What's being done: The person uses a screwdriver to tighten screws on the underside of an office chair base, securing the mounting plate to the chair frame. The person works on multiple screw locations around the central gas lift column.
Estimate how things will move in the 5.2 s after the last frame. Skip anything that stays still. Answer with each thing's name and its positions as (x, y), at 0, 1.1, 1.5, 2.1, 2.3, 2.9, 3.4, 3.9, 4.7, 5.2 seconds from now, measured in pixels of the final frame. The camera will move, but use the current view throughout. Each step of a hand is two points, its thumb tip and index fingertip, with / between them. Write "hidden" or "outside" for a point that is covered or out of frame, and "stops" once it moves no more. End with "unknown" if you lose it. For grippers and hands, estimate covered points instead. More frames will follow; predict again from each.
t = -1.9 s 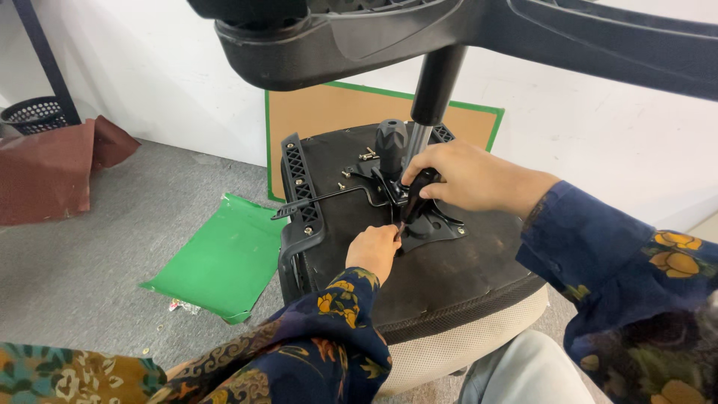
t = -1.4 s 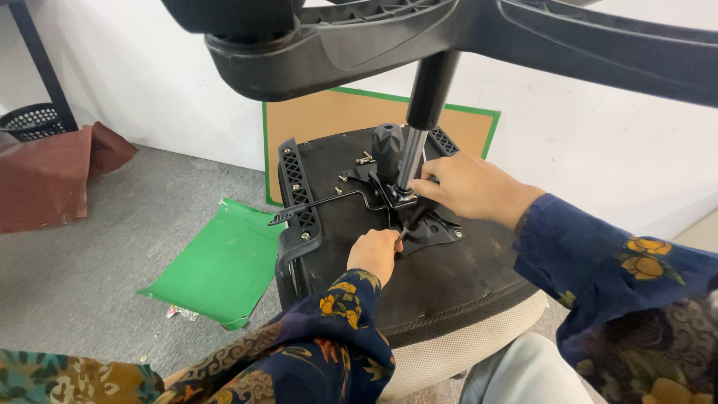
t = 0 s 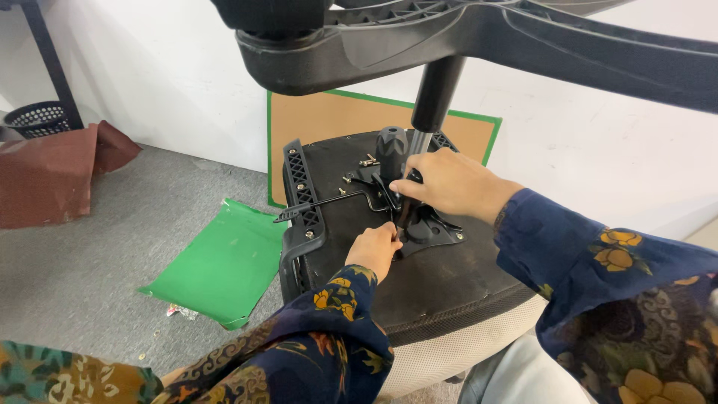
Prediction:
left hand: (401, 241)/(392, 242) (404, 232)/(401, 225) (400, 242)/(394, 245) (401, 244)/(395, 244) (398, 242)/(391, 245) (398, 246)/(388, 243) (395, 240)/(391, 242) (391, 246)/(391, 246) (393, 252)/(394, 252) (393, 250)/(387, 249)
right hand: (400, 189)/(413, 181) (415, 202)/(403, 186) (395, 190)/(415, 194) (407, 195)/(412, 188) (391, 187)/(408, 181) (412, 193)/(417, 181) (417, 203)/(409, 187) (405, 185)/(427, 183) (403, 186)/(420, 181) (422, 201)/(409, 188)

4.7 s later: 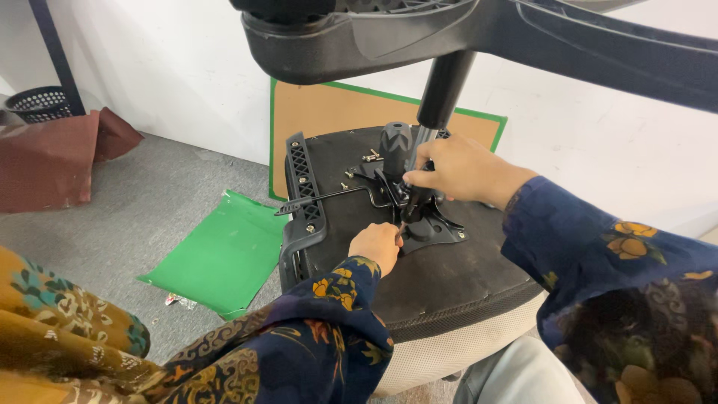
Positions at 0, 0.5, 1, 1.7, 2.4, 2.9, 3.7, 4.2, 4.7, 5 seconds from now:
left hand: (396, 247)/(397, 246) (396, 244)/(390, 244) (400, 241)/(392, 243) (395, 242)/(391, 241) (399, 241)/(393, 239) (399, 240)/(395, 240) (397, 240)/(395, 242) (395, 239)/(398, 239) (386, 247)/(402, 232) (400, 242)/(398, 242)
right hand: (409, 179)/(425, 175) (427, 195)/(415, 182) (412, 170)/(429, 173) (400, 178)/(424, 175) (417, 173)/(427, 171) (431, 187)/(423, 174) (425, 190)/(417, 179) (426, 190)/(415, 170) (403, 180)/(415, 175) (403, 187)/(425, 183)

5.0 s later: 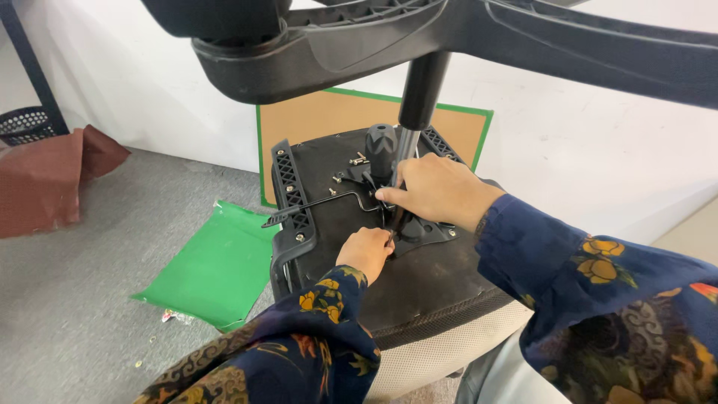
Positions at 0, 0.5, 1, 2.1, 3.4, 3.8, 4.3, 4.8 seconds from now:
black-handled screwdriver: (398, 217) (405, 209) (400, 207) (405, 218) (439, 264) stops
left hand: (393, 250)/(390, 249) (394, 249)/(388, 247) (389, 249)/(390, 249) (387, 248)/(389, 250) (386, 259)/(389, 233) (384, 258)/(388, 232) (386, 258)/(386, 234) (387, 259)/(392, 240)
right hand: (390, 196)/(412, 190) (399, 191)/(401, 180) (404, 199)/(393, 184) (406, 209)/(412, 201) (442, 285)/(448, 293) stops

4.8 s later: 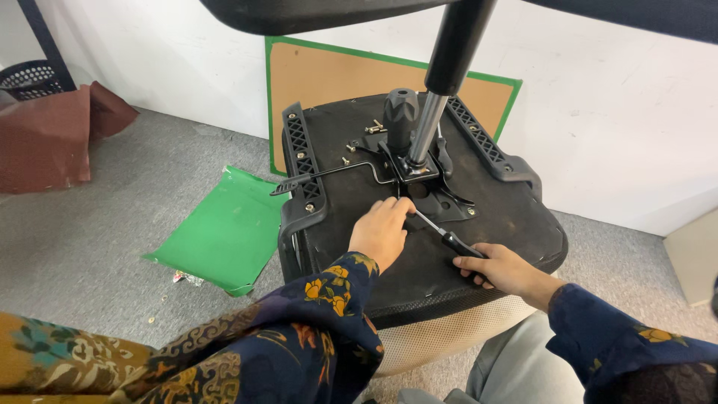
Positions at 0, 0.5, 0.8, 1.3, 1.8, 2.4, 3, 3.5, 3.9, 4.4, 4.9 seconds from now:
black-handled screwdriver: (452, 240) (452, 241) (459, 226) (468, 178) (439, 193) (418, 189) (413, 186) (429, 179) (437, 172) (429, 177) (429, 172)
left hand: (402, 232)/(409, 212) (401, 235)/(399, 228) (398, 230)/(397, 227) (399, 227)/(394, 224) (396, 223)/(391, 222) (397, 228)/(392, 225) (407, 224)/(403, 224) (405, 221)/(404, 221) stops
right hand: (457, 261)/(460, 268) (457, 260)/(460, 266) (468, 241)/(469, 248) (475, 185)/(478, 166) (440, 199)/(442, 179) (411, 192)/(407, 157) (409, 164)/(428, 167) (427, 148)/(439, 152) (455, 167)/(430, 151) (427, 159)/(445, 150) (433, 161)/(430, 151)

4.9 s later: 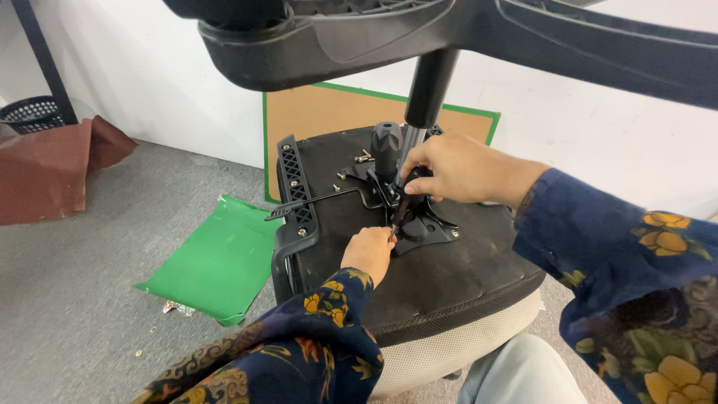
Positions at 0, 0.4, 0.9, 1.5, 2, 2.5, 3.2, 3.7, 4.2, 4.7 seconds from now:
left hand: (392, 241)/(391, 244) (387, 240)/(389, 240) (399, 234)/(392, 233) (398, 231)/(389, 231) (398, 229)/(389, 230) (401, 233)/(395, 216) (398, 230)/(392, 220) (398, 231)/(391, 230) (399, 233)/(393, 231) (393, 240)/(394, 239)
right hand: (409, 192)/(406, 182) (413, 201)/(397, 184) (405, 178)/(420, 184) (386, 180)/(408, 174) (412, 194)/(393, 178) (394, 190)/(415, 181) (409, 188)/(418, 180) (405, 187)/(412, 183) (410, 202)/(395, 187) (385, 175)/(414, 181)

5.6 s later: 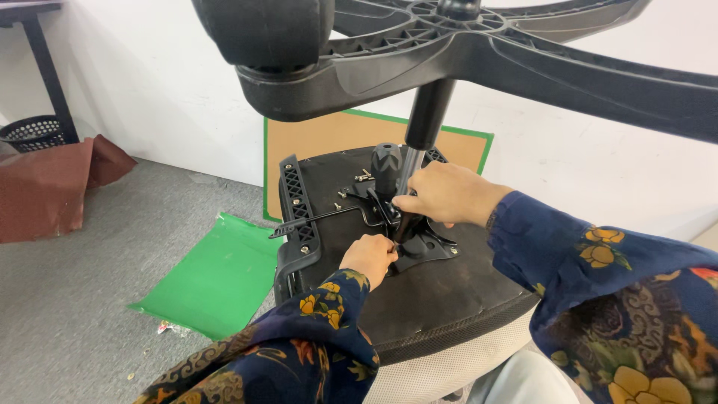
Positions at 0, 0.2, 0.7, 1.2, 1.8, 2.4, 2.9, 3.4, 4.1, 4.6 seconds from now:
black-handled screwdriver: (407, 222) (408, 218) (405, 226) (458, 278) (506, 257) (515, 263) (500, 285) (452, 327) (514, 243) (491, 204)
black office chair: (401, 239) (401, 239) (401, 239) (401, 239) (401, 239) (401, 239) (406, 229) (413, 237) (434, 243) (429, 237)
left hand: (396, 254)/(394, 256) (397, 253)/(396, 254) (376, 275)/(381, 261) (386, 286)/(382, 262) (389, 291)/(384, 265) (425, 350)/(419, 293) (391, 337)/(401, 285) (332, 294)/(353, 265) (446, 353)/(404, 278) (426, 343)/(400, 279)
right hand: (397, 201)/(424, 207) (409, 226)/(397, 193) (407, 217)/(406, 205) (470, 287)/(480, 304) (499, 282)/(514, 294) (510, 293)/(527, 296) (497, 308)/(524, 320) (453, 356)/(473, 361) (505, 267)/(522, 276) (477, 234)/(486, 220)

